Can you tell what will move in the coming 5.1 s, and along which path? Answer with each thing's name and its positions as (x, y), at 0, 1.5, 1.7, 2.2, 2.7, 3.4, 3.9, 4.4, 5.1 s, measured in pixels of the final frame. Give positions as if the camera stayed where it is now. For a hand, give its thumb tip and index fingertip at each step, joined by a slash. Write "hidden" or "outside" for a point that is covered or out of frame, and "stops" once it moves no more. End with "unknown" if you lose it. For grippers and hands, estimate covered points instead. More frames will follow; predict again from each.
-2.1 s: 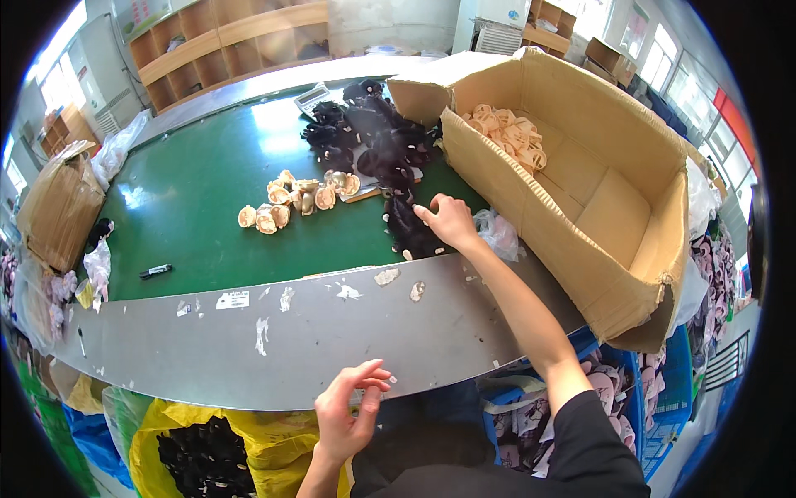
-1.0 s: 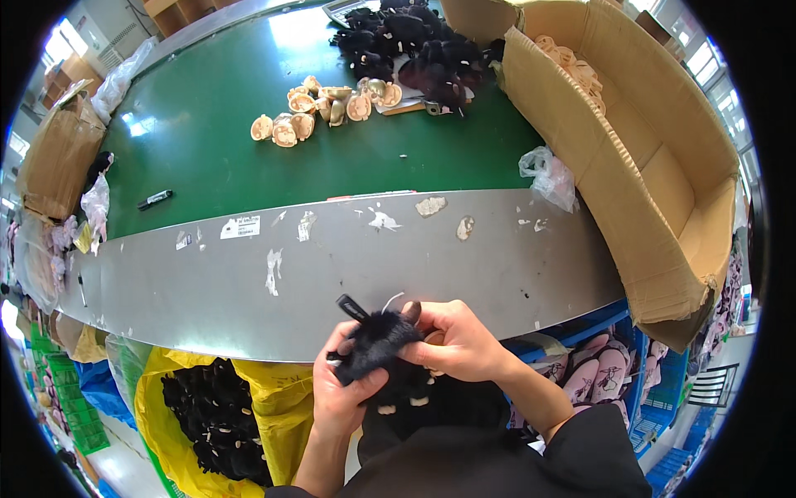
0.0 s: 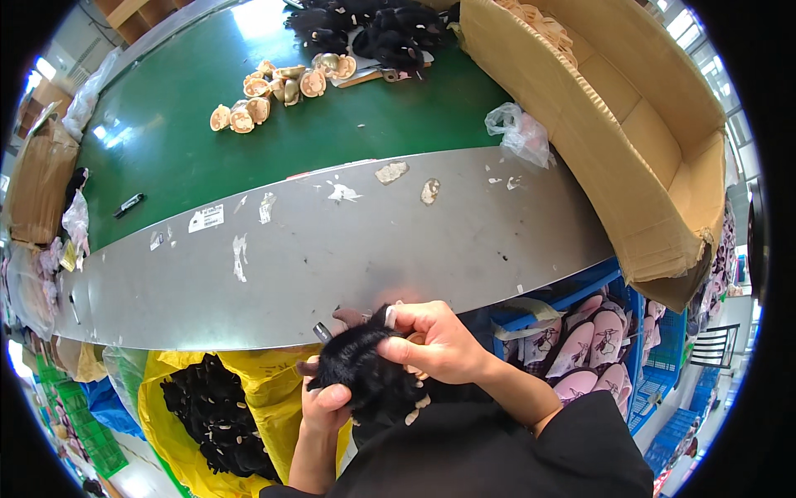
black plush toy with antlers: (368, 366) (373, 362) (372, 360) (382, 365) (377, 365) (377, 375) (383, 383) (396, 380) (344, 315)
left hand: (337, 382)/(360, 323) (371, 375)/(364, 324) (374, 381)/(369, 324) (376, 383)/(373, 326) (343, 352)/(360, 315) (300, 345)/(332, 315) (332, 370)/(342, 322) (383, 387)/(392, 357) (372, 311)/(339, 280)
right hand: (378, 346)/(380, 348) (391, 324)/(405, 342) (388, 323)/(406, 343) (399, 318)/(411, 336) (398, 317)/(410, 338) (397, 326)/(407, 343) (393, 333)/(404, 342) (403, 331)/(406, 340) (431, 302)/(421, 275)

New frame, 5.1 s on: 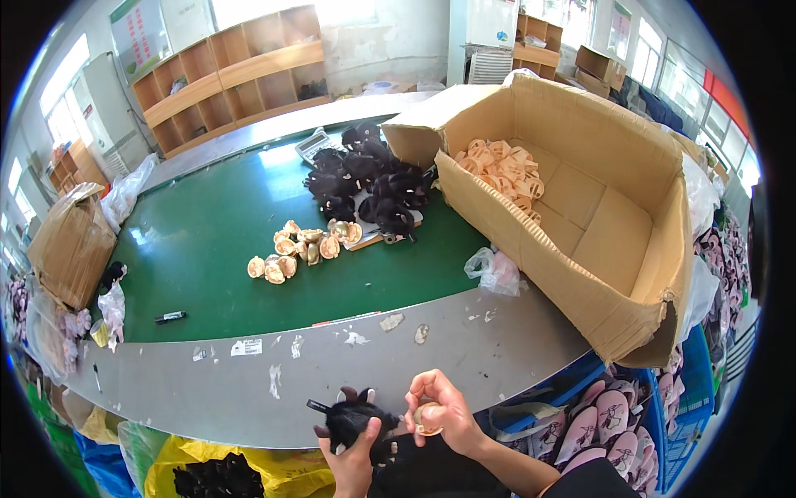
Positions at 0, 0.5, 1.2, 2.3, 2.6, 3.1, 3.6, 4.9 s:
black plush toy with antlers: (357, 423) (363, 422) (371, 437) (369, 441) (368, 436) stops
gold plastic doll face shell: (428, 418) (413, 424) (415, 426) (426, 423) (416, 439) (432, 446) (423, 440) (408, 431)
left hand: (378, 420)/(353, 399) (386, 421)/(363, 398) (381, 438)/(381, 427) (350, 434)/(353, 409) (370, 437)/(361, 405) (385, 435)/(362, 410) (378, 437)/(368, 408) (390, 444)/(371, 412)
right hand: (420, 411)/(413, 393) (398, 426)/(398, 407) (399, 426)/(400, 411) (417, 440)/(410, 419) (413, 460)/(397, 426) (436, 454)/(408, 431) (405, 443)/(401, 433) (391, 430)/(402, 414)

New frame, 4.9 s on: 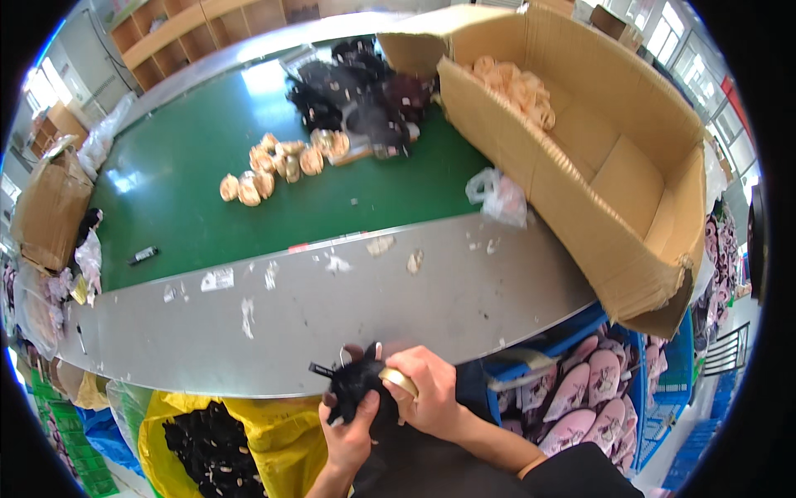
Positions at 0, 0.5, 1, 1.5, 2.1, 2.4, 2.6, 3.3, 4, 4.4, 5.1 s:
black plush toy with antlers: (356, 383) (352, 380) (364, 392) (371, 398) (382, 403) (363, 382) (366, 381) (368, 380) (385, 445) (394, 474) (397, 480)
gold plastic doll face shell: (398, 382) (378, 388) (398, 374) (395, 367) (389, 360) (399, 372) (402, 375) (393, 376) (410, 463) hidden hidden
left hand: (377, 396)/(355, 356) (366, 385)/(369, 372) (357, 393)/(366, 363) (347, 387)/(364, 365) (392, 428)/(394, 395) (378, 385)/(375, 365) (379, 380)/(377, 359) (382, 388)/(364, 380) (393, 464)/(378, 439) (396, 495)/(387, 464) (402, 481)/(373, 474)
right hand: (378, 379)/(391, 361) (356, 402)/(371, 356) (375, 389)/(382, 368) (377, 377)/(377, 368) (371, 365)/(376, 362) (392, 364)/(387, 360) (392, 369)/(391, 358) (375, 374)/(386, 340) (429, 474)/(403, 443) (413, 483)/(416, 473) outside/(408, 479)

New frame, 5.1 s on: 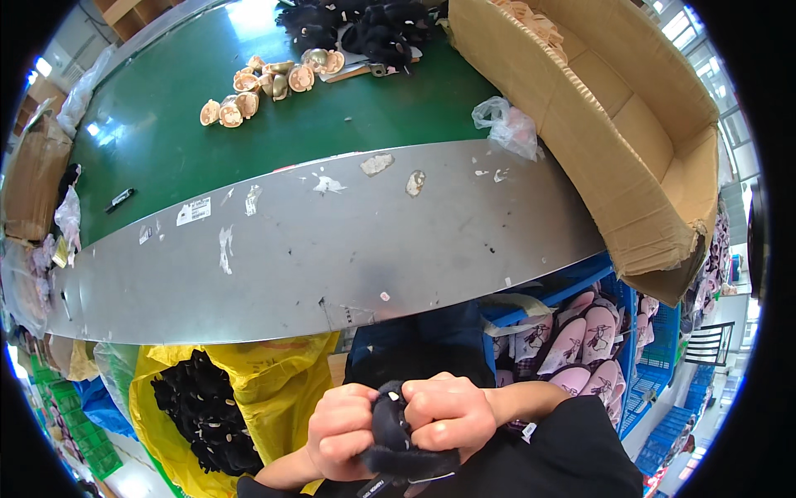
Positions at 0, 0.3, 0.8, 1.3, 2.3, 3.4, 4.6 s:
black plush toy with antlers: (398, 442) (382, 396) (358, 421) (319, 405) (316, 402) (331, 378) (360, 352)
left hand: (402, 441)/(371, 435) (412, 407)/(357, 394) (379, 406)/(342, 417) (334, 410)/(291, 407) (359, 392)/(296, 409) (361, 399)/(286, 347) (375, 371)/(335, 322)
right hand: (404, 472)/(412, 441) (382, 414)/(391, 394) (368, 439)/(362, 419) (354, 403)/(320, 388) (344, 386)/(346, 367) (363, 373)/(357, 363) (371, 358)/(352, 301)

